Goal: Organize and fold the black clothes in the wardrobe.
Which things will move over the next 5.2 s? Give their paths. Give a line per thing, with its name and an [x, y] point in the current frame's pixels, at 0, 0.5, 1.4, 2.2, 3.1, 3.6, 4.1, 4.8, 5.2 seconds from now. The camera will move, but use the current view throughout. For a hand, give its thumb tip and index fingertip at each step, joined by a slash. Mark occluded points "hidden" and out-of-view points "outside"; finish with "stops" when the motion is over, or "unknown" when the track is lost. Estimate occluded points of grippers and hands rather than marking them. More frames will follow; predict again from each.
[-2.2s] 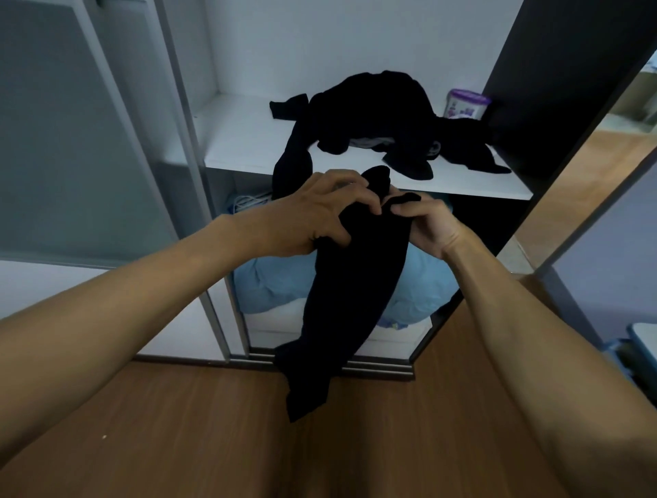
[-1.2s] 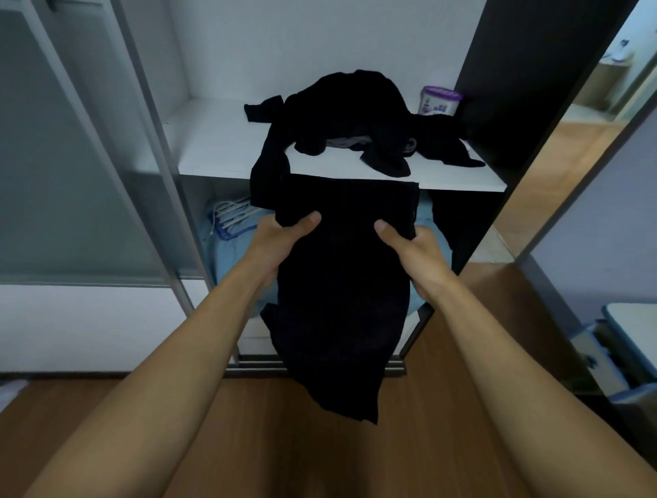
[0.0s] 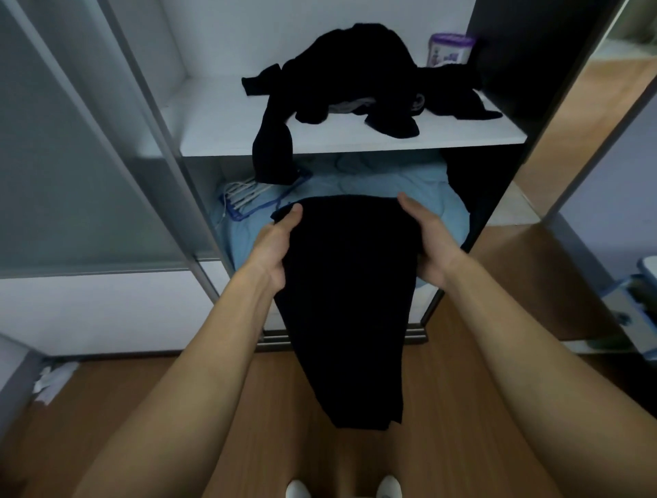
plain black trousers: [349, 293] [340, 290] [334, 326] [321, 330] [321, 338] [310, 338] [322, 322] [380, 299] [381, 287]
left hand: [306, 207]/[315, 217] [256, 238]/[288, 250] [307, 258]/[308, 264] [288, 279]/[295, 281] [286, 279]/[294, 290] [295, 291]/[295, 287] [287, 283]/[267, 253] [360, 306]/[358, 276] [363, 275]/[360, 272]
right hand: [393, 198]/[371, 214] [384, 218]/[372, 228] [377, 255]/[365, 265] [354, 287]/[346, 286] [356, 296]/[367, 284] [347, 309]/[346, 297] [348, 270]/[375, 273] [403, 239]/[438, 249] [419, 250]/[416, 249]

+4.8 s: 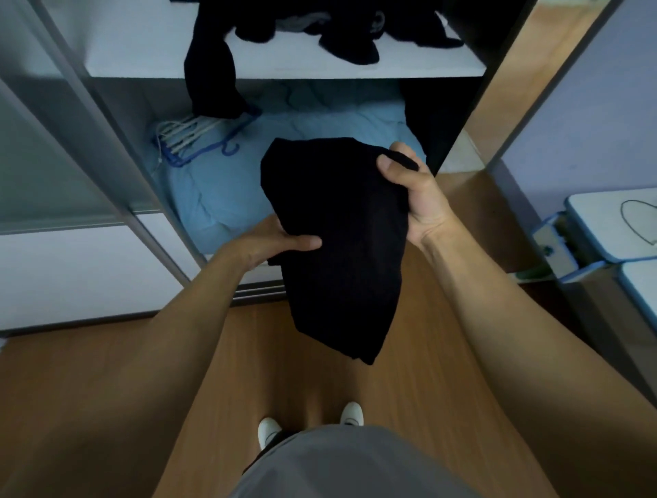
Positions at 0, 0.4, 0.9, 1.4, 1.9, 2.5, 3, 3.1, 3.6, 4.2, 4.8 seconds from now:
plain black trousers: [344, 236] [344, 225] [291, 267] [284, 259] [229, 276] [195, 242] [212, 208] [206, 182] [181, 53] outside [126, 23]
left hand: [323, 246]/[319, 216] [325, 213]/[322, 211] [227, 203]/[226, 222] [228, 228]/[239, 229] [213, 214]/[210, 226] [165, 264]/[136, 179] [196, 191]/[175, 165] [193, 173]/[165, 144] [123, 109]/[106, 33] outside outside/[61, 5]
right hand: [368, 168]/[405, 177] [384, 182]/[380, 184] [321, 229]/[319, 221] [302, 213]/[295, 221] [259, 263]/[279, 215] [233, 224]/[238, 221] [301, 207]/[304, 212] [297, 204]/[260, 252] [250, 50]/[260, 60] outside [151, 0]/[152, 7]

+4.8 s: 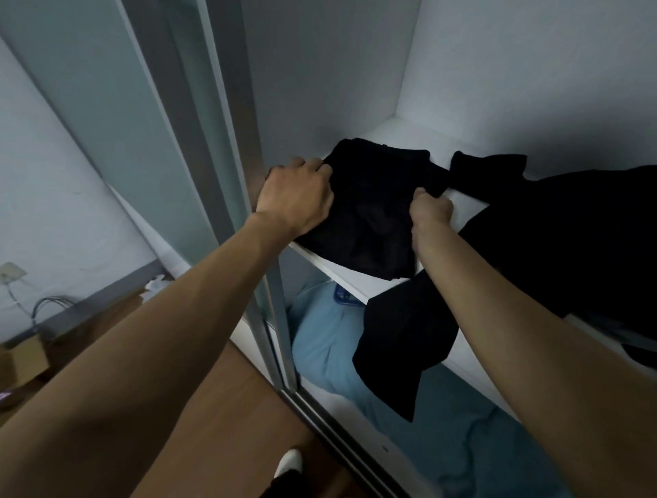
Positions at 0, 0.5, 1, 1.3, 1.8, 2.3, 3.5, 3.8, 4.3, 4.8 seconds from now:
plain black trousers: [370, 208] [367, 207] [375, 171] [343, 197] [336, 186] stops
black trousers with white-lined waistband: [544, 246] [544, 246] [544, 246] [544, 246] [544, 246] [544, 246] outside [624, 382] outside outside
left hand: [326, 184]/[318, 181] [317, 164]/[317, 145] [368, 188]/[359, 172] [362, 183]/[359, 159] [455, 192]/[459, 176] [522, 215]/[519, 217] [626, 414]/outside outside outside outside
right hand: [417, 193]/[416, 193] [382, 154]/[390, 164] [402, 141]/[422, 152] [386, 145]/[394, 169] [574, 224]/[552, 226] outside outside outside/[645, 338] outside outside

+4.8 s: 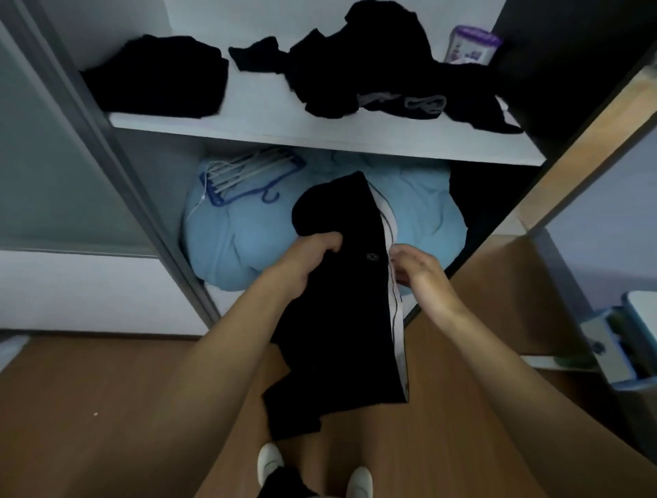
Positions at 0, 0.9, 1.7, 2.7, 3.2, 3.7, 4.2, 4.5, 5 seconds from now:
black trousers with white-lined waistband: [344, 308] [374, 360] [318, 352] [315, 327] [337, 347] [350, 351] [330, 342] [344, 337] [333, 337]
left hand: [341, 251]/[342, 252] [366, 358]/[382, 295] [372, 315]/[346, 308] [319, 295]/[278, 304] [300, 325]/[332, 280] [324, 320]/[327, 328] [317, 352]/[331, 308] [337, 319]/[339, 318] [316, 282]/[342, 277]
right hand: [391, 252]/[380, 264] [391, 342]/[376, 328] [399, 321]/[402, 328] [387, 318]/[404, 330] [367, 311]/[388, 321] [389, 321]/[410, 329] [382, 308]/[407, 319] [387, 296]/[410, 309] [379, 330]/[378, 336]

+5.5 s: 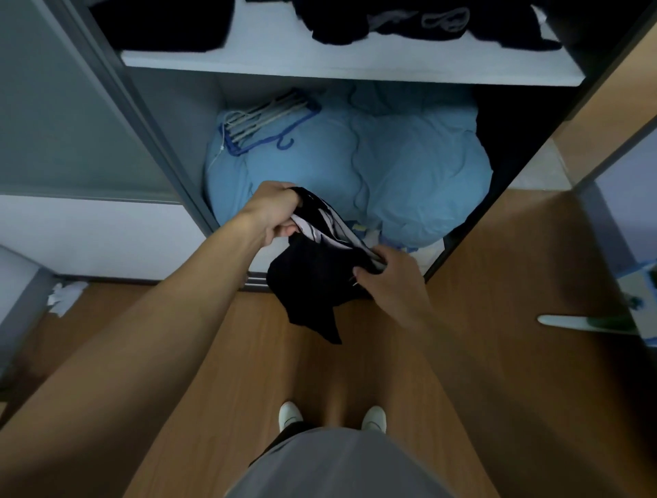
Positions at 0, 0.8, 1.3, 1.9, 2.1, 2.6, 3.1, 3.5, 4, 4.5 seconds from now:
black trousers with white-lined waistband: [318, 267] [361, 293] [379, 267] [346, 282] [346, 303] [335, 302] [348, 285] [338, 305] [341, 290] [344, 281]
left hand: [296, 205]/[313, 201] [331, 244]/[332, 233] [345, 252]/[352, 244] [316, 226]/[321, 230] [317, 248]/[321, 245] [276, 235]/[304, 246] [317, 233]/[327, 238] [287, 243]/[313, 253] [302, 227]/[325, 235] [303, 220]/[317, 228]
right hand: [351, 267]/[361, 254] [384, 230]/[396, 226] [421, 223]/[408, 226] [397, 243]/[385, 238] [385, 240]/[376, 244] [386, 247]/[368, 247] [388, 255]/[381, 249] [385, 256]/[371, 254] [389, 259]/[379, 250] [395, 238]/[387, 235]

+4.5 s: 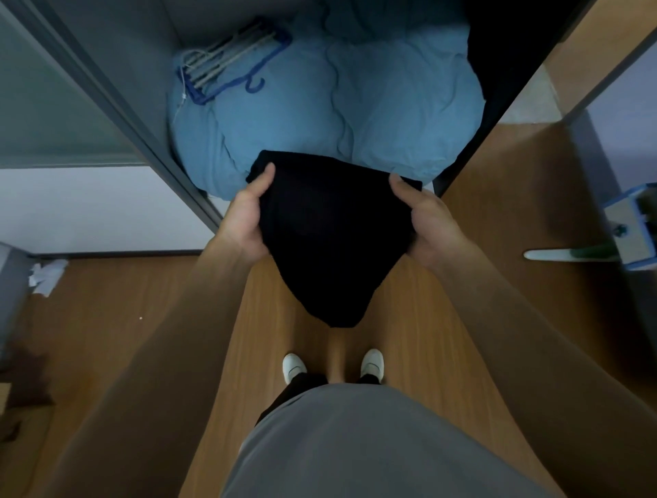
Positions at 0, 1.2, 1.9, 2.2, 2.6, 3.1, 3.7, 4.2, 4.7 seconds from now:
black trousers with white-lined waistband: [334, 231] [333, 257] [330, 255] [327, 234] [350, 220] [310, 231] [305, 259] [309, 257] [287, 250]
left hand: [281, 167]/[299, 176] [285, 202]/[298, 192] [301, 219]/[282, 223] [271, 197]/[265, 187] [306, 178]/[312, 177] [267, 143]/[277, 152] [248, 220]/[276, 227] [274, 256]/[275, 243] [266, 225]/[268, 209]
right hand: [385, 178]/[376, 176] [363, 222]/[360, 214] [362, 217]/[368, 216] [351, 185]/[350, 194] [392, 148]/[381, 143] [337, 216]/[335, 200] [324, 209]/[317, 206] [342, 211]/[333, 212] [274, 232]/[286, 189]

